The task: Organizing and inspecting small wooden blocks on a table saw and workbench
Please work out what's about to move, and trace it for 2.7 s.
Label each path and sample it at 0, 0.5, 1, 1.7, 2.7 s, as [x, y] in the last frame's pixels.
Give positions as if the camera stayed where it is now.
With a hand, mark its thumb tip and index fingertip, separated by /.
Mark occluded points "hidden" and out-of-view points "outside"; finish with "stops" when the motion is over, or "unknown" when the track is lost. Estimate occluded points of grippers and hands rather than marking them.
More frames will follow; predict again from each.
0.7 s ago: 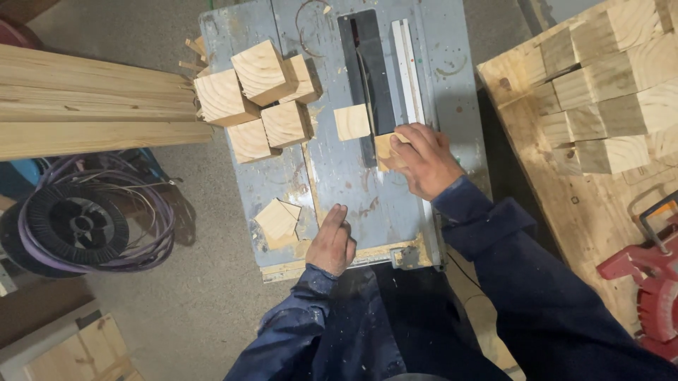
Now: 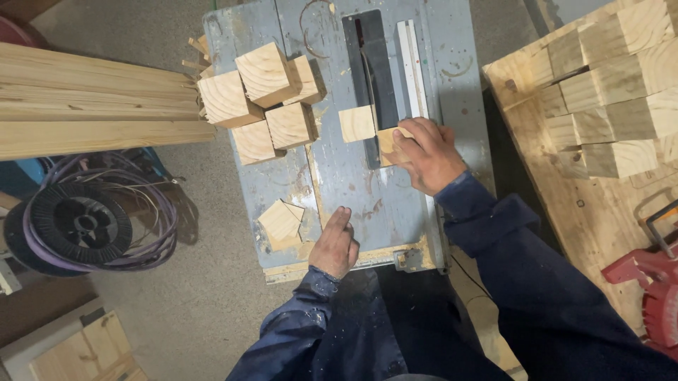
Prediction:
small wooden block: [393, 146] [392, 139] [392, 131] [392, 121] [392, 111]
right hand: [398, 158]/[396, 135] [397, 153]/[395, 129] [397, 148]/[395, 123] [396, 138]/[392, 112] [393, 130]/[390, 102]

